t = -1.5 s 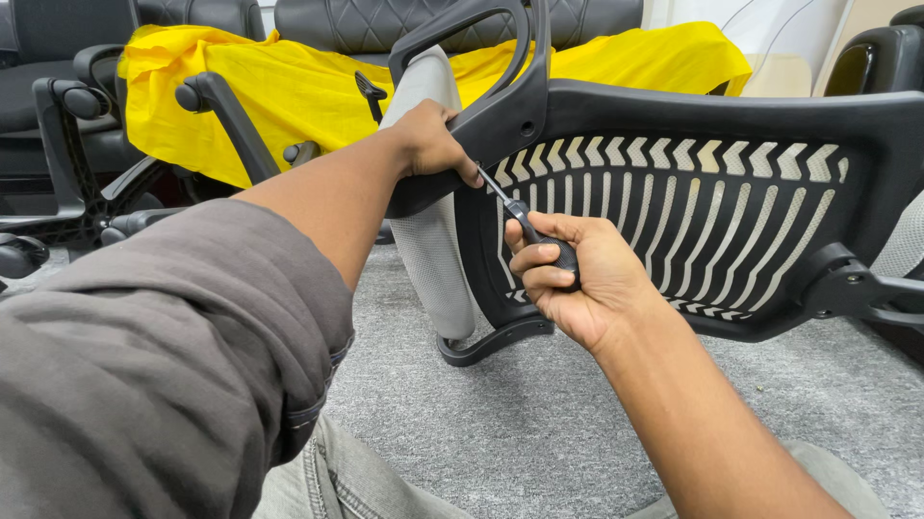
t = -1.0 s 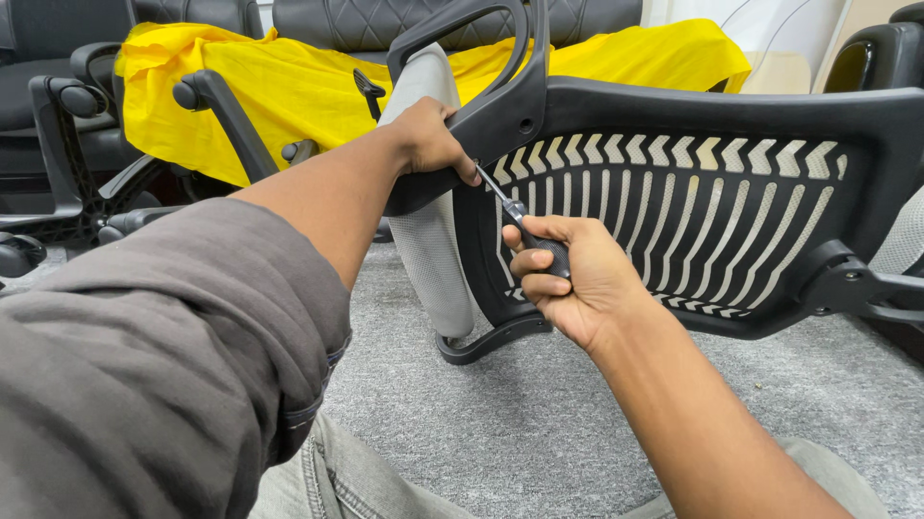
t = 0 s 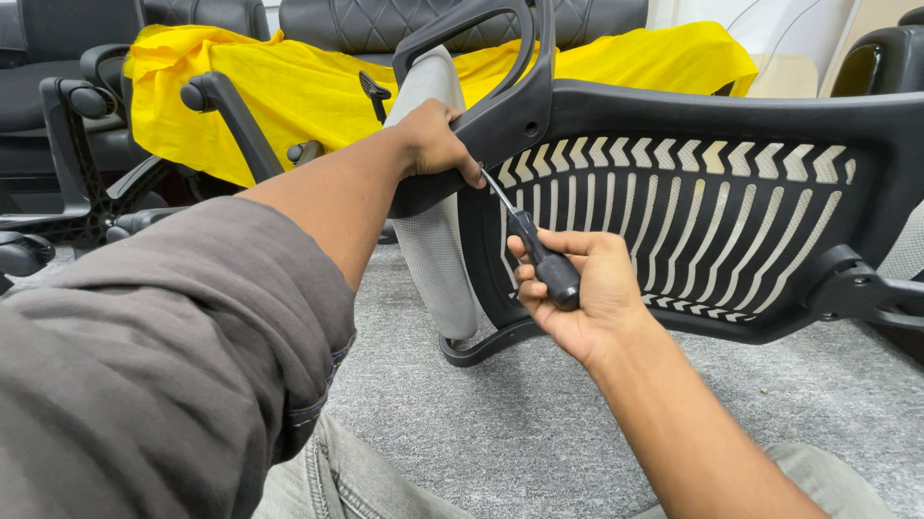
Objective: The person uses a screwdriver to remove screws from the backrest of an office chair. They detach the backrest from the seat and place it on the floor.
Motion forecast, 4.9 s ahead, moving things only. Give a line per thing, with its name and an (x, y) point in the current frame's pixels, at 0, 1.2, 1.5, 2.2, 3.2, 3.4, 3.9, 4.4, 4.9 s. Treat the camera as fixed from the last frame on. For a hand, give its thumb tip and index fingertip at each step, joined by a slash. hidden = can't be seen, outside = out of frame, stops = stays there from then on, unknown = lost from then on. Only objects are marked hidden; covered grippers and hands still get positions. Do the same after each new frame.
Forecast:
black-handled flathead screwdriver: (527, 232) (523, 234) (521, 234) (518, 231) (523, 235) (514, 231) (532, 214) (521, 223) (516, 234)
right hand: (543, 231)/(522, 238) (529, 253)/(515, 246) (528, 236)/(510, 244) (511, 259)/(507, 269) (516, 255)/(512, 239) (508, 267)/(506, 233) (540, 220)/(528, 198) (517, 243)/(521, 205) (516, 239)/(505, 241)

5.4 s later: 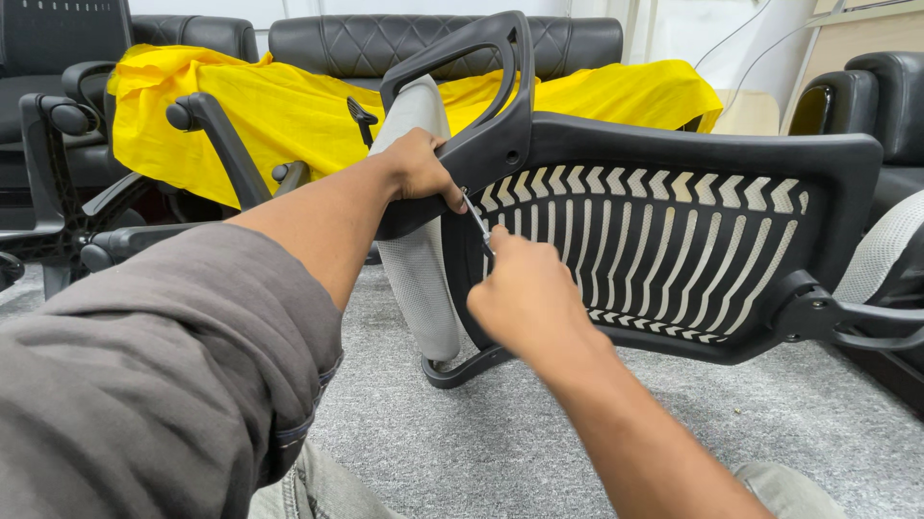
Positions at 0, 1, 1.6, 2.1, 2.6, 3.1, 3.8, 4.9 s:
black-handled flathead screwdriver: (492, 247) (489, 249) (496, 252) (480, 245) (499, 251) (499, 254) (484, 255) (474, 239)
right hand: (497, 276)/(496, 218) (489, 306)/(502, 242) (488, 262)/(479, 244) (483, 295)/(500, 234) (485, 269)/(474, 256) (497, 269)/(488, 262) (497, 303)/(505, 241) (473, 293)/(487, 228)

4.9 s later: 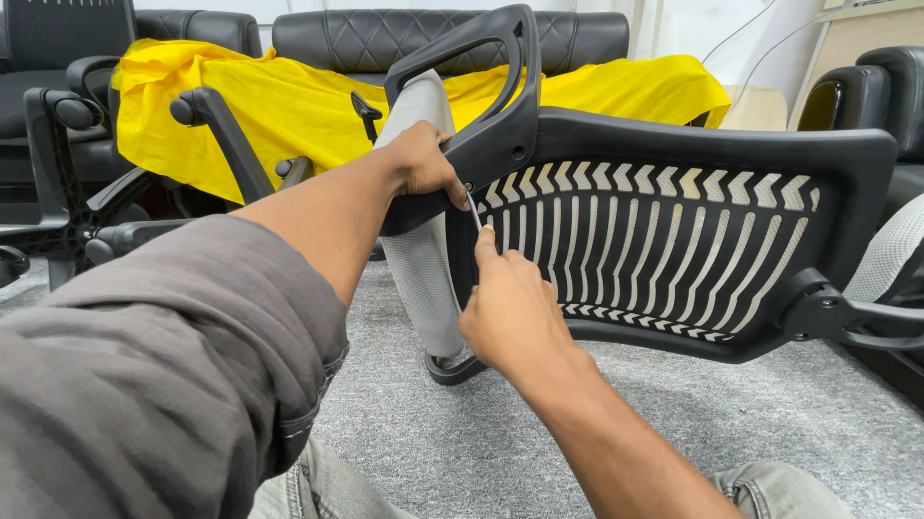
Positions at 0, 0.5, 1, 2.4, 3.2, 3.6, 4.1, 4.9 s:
black-handled flathead screwdriver: (479, 234) (492, 262) (498, 258) (498, 243) (502, 257) (503, 257) (497, 248) (510, 259)
right hand: (478, 288)/(492, 222) (475, 302)/(467, 262) (482, 281)/(487, 267) (512, 291)/(517, 227) (503, 273)/(492, 290) (497, 296)/(499, 295) (499, 264)/(481, 263) (523, 307)/(527, 248)

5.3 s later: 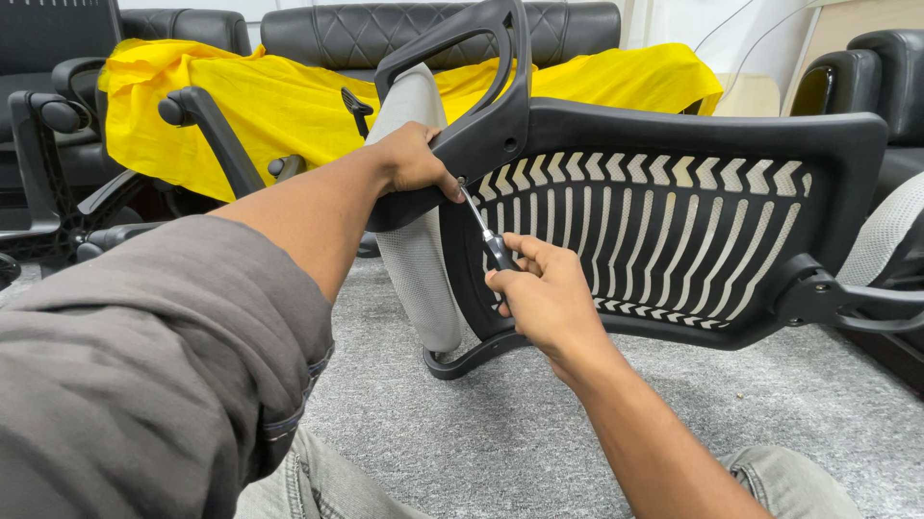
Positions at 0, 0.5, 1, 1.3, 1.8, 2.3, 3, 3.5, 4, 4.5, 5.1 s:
black-handled flathead screwdriver: (498, 251) (504, 250) (505, 252) (506, 252) (506, 254) (507, 253) (506, 252) (505, 255) (515, 238) (566, 163) (562, 166)
right hand: (495, 280)/(503, 243) (506, 267)/(497, 238) (513, 268)/(501, 239) (514, 267)/(502, 239) (513, 270)/(501, 242) (514, 270)/(504, 241) (512, 271)/(509, 239) (506, 295)/(515, 242) (521, 255)/(520, 234) (582, 154)/(606, 151) (587, 137)/(602, 153)

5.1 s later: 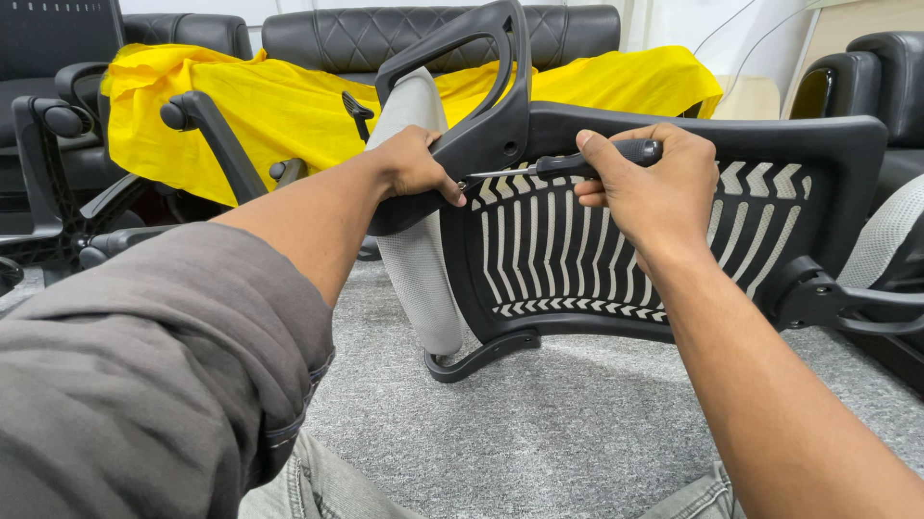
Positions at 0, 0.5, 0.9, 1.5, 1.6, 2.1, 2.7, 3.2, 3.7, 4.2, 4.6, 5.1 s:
black-handled flathead screwdriver: (560, 166) (559, 163) (557, 156) (557, 155) (554, 158) (567, 164) (570, 194) (558, 205) (564, 277) (565, 325) (572, 347) (596, 371)
small metal screw: (462, 186) (462, 185) (463, 183) (463, 183) (461, 184) (466, 185) (467, 193) (470, 194) (470, 200) (502, 210) (525, 269) (559, 307)
left hand: (457, 203)/(453, 163) (456, 203)/(454, 163) (456, 203)/(453, 165) (457, 202)/(453, 163) (457, 202)/(453, 163) (458, 200)/(442, 120) (462, 207)/(453, 194) (460, 206)/(450, 201) (460, 213)/(452, 206) (494, 218)/(480, 216) (520, 261)/(527, 262) (555, 308)/(560, 302)
right hand: (585, 138)/(600, 153) (586, 129)/(597, 146) (586, 118)/(597, 138) (585, 118)/(597, 139) (579, 118)/(591, 139) (600, 126)/(606, 143) (602, 161)/(607, 180) (585, 173)/(593, 190) (559, 211)/(564, 235) (522, 268)/(519, 266) (533, 286)/(533, 275) (567, 302)/(568, 299)

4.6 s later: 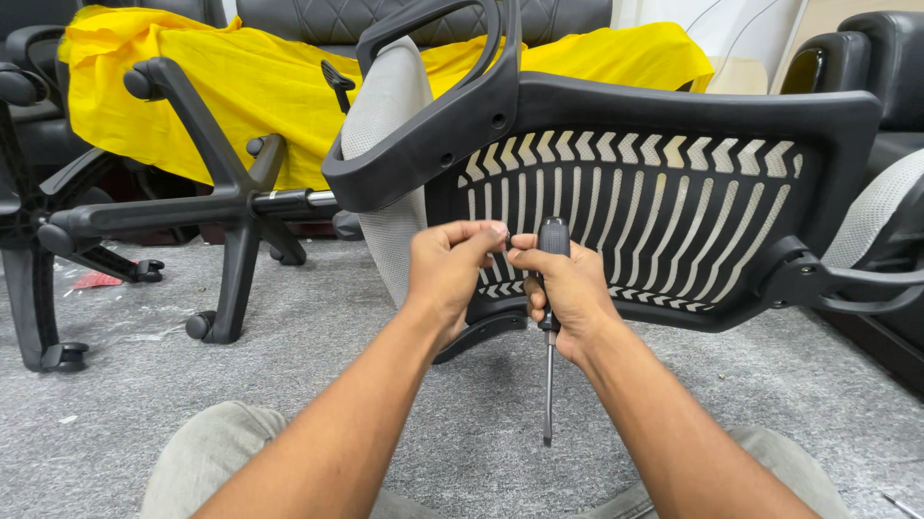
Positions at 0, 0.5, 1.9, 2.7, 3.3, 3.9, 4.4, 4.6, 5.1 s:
black-handled flathead screwdriver: (550, 314) (573, 338) (835, 449) outside outside outside (836, 452) (776, 407) (638, 363)
small metal screw: (505, 238) (540, 276) (820, 354) (853, 491) (842, 496) outside outside hidden hidden
left hand: (500, 229)/(506, 231) (534, 277)/(539, 271) (715, 348)/(715, 340) (783, 402)/(781, 400) (772, 402)/(771, 401) (760, 434)/(759, 424) (648, 433)/(646, 423) (576, 420)/(572, 410) (460, 376)/(442, 338)
right hand: (513, 253)/(513, 244) (546, 270)/(547, 268) (796, 368)/(796, 372) (842, 508)/(847, 515) (839, 504)/outside outside (920, 438)/(901, 460) (853, 393)/(841, 413) (654, 381)/(631, 377)

